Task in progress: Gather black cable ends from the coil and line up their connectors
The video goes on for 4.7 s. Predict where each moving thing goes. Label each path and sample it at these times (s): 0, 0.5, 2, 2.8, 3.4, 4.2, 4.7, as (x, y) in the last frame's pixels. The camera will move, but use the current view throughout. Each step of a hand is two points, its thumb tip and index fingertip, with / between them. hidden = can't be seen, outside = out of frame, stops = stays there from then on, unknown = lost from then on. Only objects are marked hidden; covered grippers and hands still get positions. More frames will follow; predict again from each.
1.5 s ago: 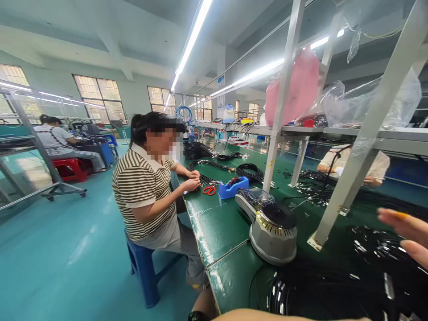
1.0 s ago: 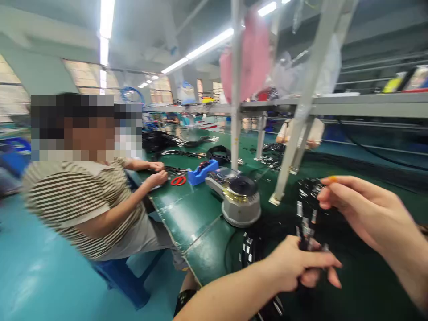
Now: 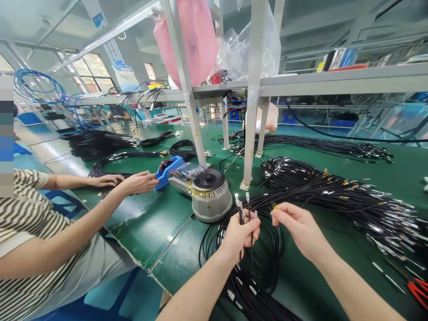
bundle of black cables: (245, 230) (244, 226) (243, 228) (242, 226) (241, 227) (237, 226) (238, 227)
piece of yellow tape: (276, 208) (264, 206) (261, 207) (257, 221) (256, 221) (255, 223) (255, 220)
left hand: (261, 218)/(256, 218) (262, 224)/(257, 227) (258, 223)/(253, 228) (257, 222)/(253, 225) (257, 223)/(254, 226) (249, 215)/(247, 227) (257, 223)/(253, 226)
right hand: (274, 211)/(276, 218) (259, 214)/(264, 210) (258, 220)/(260, 212) (257, 222)/(260, 237) (257, 220)/(260, 236) (262, 218)/(258, 215) (262, 216)/(263, 228)

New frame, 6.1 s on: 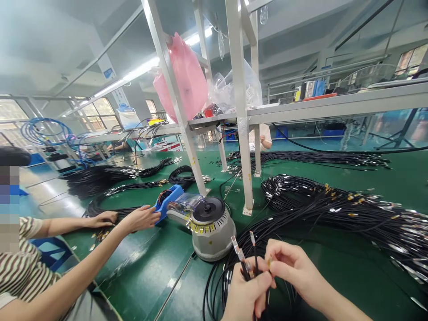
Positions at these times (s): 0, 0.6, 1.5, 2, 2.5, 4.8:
bundle of black cables: (248, 271) (254, 269) (248, 266) (244, 265) (241, 265) (243, 277)
black cable with metal connector: (269, 266) (270, 263) (385, 258) hidden hidden hidden
right hand: (269, 264)/(274, 269) (271, 256)/(272, 266) (378, 259)/(370, 253) (269, 309)/(271, 297) (279, 271)/(279, 273) (223, 221)/(228, 229)

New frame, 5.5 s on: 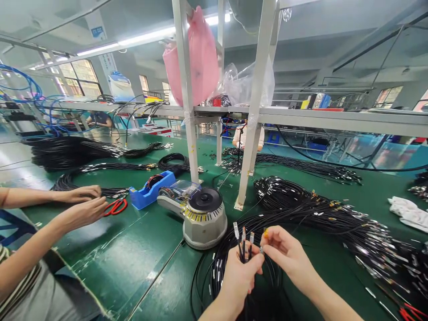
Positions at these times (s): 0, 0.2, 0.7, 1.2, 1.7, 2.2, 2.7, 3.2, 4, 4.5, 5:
black cable with metal connector: (261, 251) (264, 249) (262, 248) (263, 250) (263, 253) (264, 252) (263, 250) (261, 249) (262, 254) (255, 249) (269, 255)
piece of yellow tape: (265, 233) (271, 228) (262, 230) (263, 235) (265, 235) (264, 235) (268, 228) (266, 237) (262, 253) (256, 252) (272, 260)
left hand: (267, 252)/(262, 255) (265, 252)/(264, 251) (262, 251)/(260, 252) (264, 253)/(259, 253) (263, 255)/(260, 254) (264, 254)/(260, 256) (262, 252)/(260, 254) (261, 251)/(261, 256) (263, 255)/(263, 261) (253, 242)/(254, 255) (263, 251)/(258, 261)
right hand: (264, 244)/(266, 239) (268, 240)/(271, 234) (266, 249)/(263, 234) (265, 253)/(263, 239) (265, 258)/(265, 240) (265, 255)/(265, 240) (268, 247)/(269, 237) (263, 252)/(266, 266) (264, 253)/(270, 268) (266, 245)/(271, 257) (271, 251)/(267, 255)

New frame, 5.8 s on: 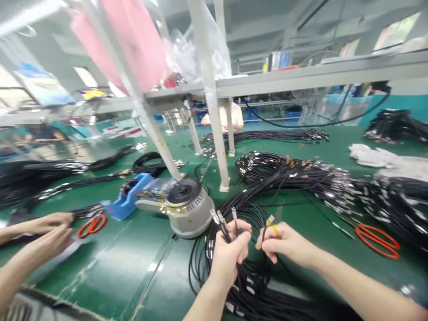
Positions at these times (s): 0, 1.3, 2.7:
bundle of black cables: (227, 235) (221, 227) (224, 228)
black cable with metal connector: (269, 226) (237, 216) (240, 221)
piece of yellow tape: (274, 229) (237, 218) hidden
left hand: (250, 230)/(249, 229) (238, 219)/(240, 224) (243, 221)/(242, 230)
right hand: (261, 245)/(264, 255) (238, 212)/(239, 220) (240, 218)/(245, 226)

